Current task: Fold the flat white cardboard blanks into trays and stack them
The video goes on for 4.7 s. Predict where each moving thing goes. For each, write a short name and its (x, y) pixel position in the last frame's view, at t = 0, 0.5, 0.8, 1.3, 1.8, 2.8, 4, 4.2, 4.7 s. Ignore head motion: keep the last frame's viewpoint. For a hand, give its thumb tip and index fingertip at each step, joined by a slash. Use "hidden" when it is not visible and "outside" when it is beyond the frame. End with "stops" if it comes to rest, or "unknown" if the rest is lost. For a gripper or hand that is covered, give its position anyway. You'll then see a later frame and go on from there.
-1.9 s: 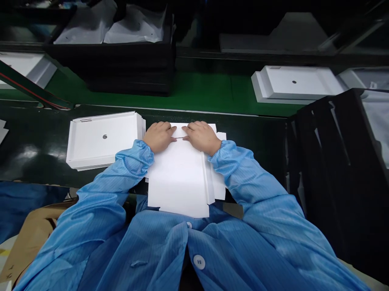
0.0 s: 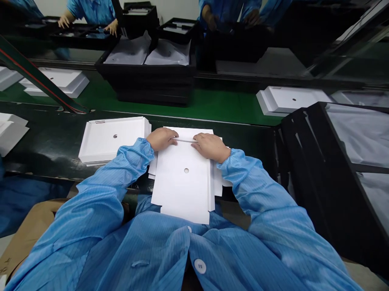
white cardboard tray blank: (186, 172) (187, 171) (187, 171) (188, 170) (201, 157) (182, 168) (184, 175) stops
left hand: (176, 142)/(178, 137) (177, 139)/(179, 137) (177, 139)/(179, 140) (176, 138)/(177, 128) (178, 156)/(177, 145) (168, 150)/(173, 147) (180, 168)/(175, 164) (182, 165)/(183, 160) (180, 163)/(183, 161)
right hand: (193, 144)/(194, 139) (196, 140)/(197, 140) (197, 141)/(197, 142) (198, 140)/(200, 140) (227, 134)/(229, 133) (210, 149)/(211, 146) (192, 166)/(192, 160) (192, 164)/(191, 160) (193, 160)/(191, 161)

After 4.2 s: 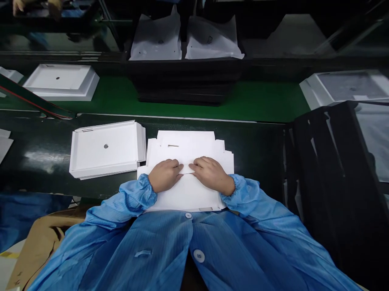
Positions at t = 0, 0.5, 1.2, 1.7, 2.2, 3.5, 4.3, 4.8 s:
left hand: (181, 174)/(182, 168) (179, 172)/(182, 169) (179, 164)/(179, 161) (179, 165)/(178, 155) (178, 163)/(178, 156) (175, 166)/(177, 159) (183, 166)/(182, 160) (185, 164)/(184, 157)
right hand: (191, 173)/(190, 167) (193, 169)/(191, 168) (191, 162)/(188, 160) (187, 162)/(186, 156) (187, 164)/(186, 157) (189, 165)/(186, 159) (203, 167)/(199, 158) (204, 165)/(200, 155)

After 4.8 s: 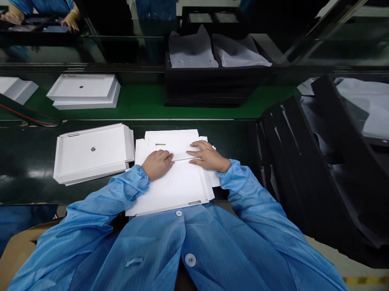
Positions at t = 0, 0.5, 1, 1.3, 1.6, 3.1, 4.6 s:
left hand: (173, 162)/(172, 156) (169, 165)/(171, 157) (150, 169)/(151, 160) (150, 170)/(151, 162) (150, 170)/(151, 163) (148, 172)/(147, 165) (149, 173)/(147, 168)
right hand: (190, 162)/(187, 153) (191, 160)/(189, 155) (175, 167)/(172, 157) (153, 173)/(149, 161) (151, 172)/(150, 162) (151, 175)/(149, 163) (154, 176)/(150, 165)

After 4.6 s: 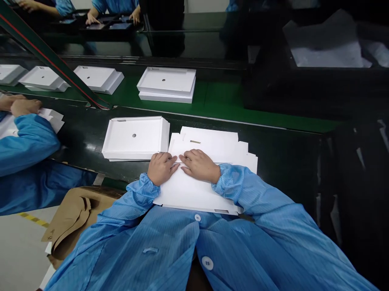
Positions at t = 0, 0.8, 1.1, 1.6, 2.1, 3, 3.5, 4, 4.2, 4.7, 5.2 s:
white cardboard tray blank: (198, 185) (203, 185) (205, 184) (205, 182) (199, 180) (193, 181) (189, 181) (187, 181) (186, 180) (192, 178) (219, 171)
left hand: (179, 163)/(177, 158) (184, 157)/(186, 156) (183, 156)/(183, 157) (176, 155)/(184, 155) (190, 157)/(192, 154) (191, 159)/(194, 161) (199, 162)/(197, 164) (198, 160)/(196, 162) (196, 160)/(194, 161) (189, 158)/(186, 154) (178, 162)/(177, 148)
right hand: (183, 167)/(180, 156) (185, 161)/(186, 158) (191, 161)/(190, 160) (196, 160)/(196, 161) (197, 159)/(198, 161) (205, 164)/(208, 164) (207, 165)/(211, 165) (214, 163)/(216, 166) (217, 164)/(219, 165) (226, 162)/(227, 165) (272, 156)/(267, 159)

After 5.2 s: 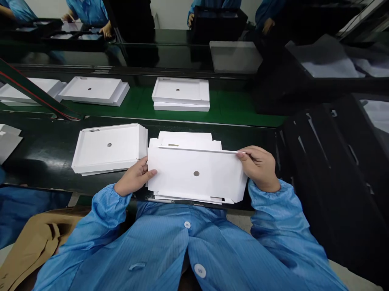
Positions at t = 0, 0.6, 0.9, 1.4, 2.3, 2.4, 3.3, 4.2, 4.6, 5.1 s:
white cardboard tray blank: (196, 173) (180, 159) (180, 163) (176, 164) (184, 183) (184, 182) (181, 184) (183, 181) (184, 182) (183, 185)
left hand: (156, 170)/(156, 156) (145, 145)/(139, 135) (148, 146)/(143, 137) (162, 129)/(159, 119) (175, 156)/(176, 136) (175, 155)/(176, 133) (169, 152)/(170, 133) (164, 146)/(169, 135) (165, 152)/(170, 150) (176, 168)/(170, 162)
right hand: (237, 153)/(235, 156) (235, 158)/(232, 150) (228, 161)/(227, 153) (222, 184)/(221, 179) (195, 155)/(191, 140) (194, 152)/(191, 137) (191, 154)/(189, 135) (201, 148)/(195, 143) (199, 152)/(200, 151) (190, 169)/(192, 161)

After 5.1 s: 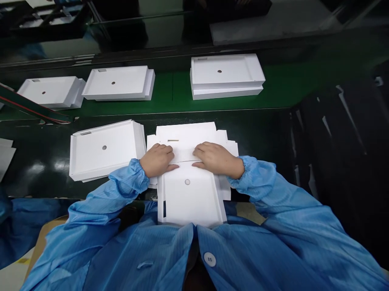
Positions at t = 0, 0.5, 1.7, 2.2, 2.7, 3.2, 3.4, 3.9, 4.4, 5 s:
white cardboard tray blank: (187, 183) (187, 183) (186, 184) (185, 182) (185, 183) (186, 185) (185, 182) (187, 170) (184, 165) (185, 166)
left hand: (178, 166)/(171, 160) (182, 163)/(178, 156) (177, 151)/(177, 142) (176, 149)/(172, 147) (173, 148)/(177, 143) (170, 149)/(176, 145) (167, 147)/(175, 144) (161, 141)/(168, 139) (174, 164)/(174, 155) (178, 209)/(182, 207)
right hand: (193, 165)/(194, 157) (189, 163)/(187, 153) (185, 151)/(187, 146) (188, 148)/(191, 145) (191, 147)/(194, 147) (195, 148)/(194, 148) (195, 145)/(192, 146) (201, 143)/(197, 129) (208, 201)/(201, 194) (207, 204)/(202, 195)

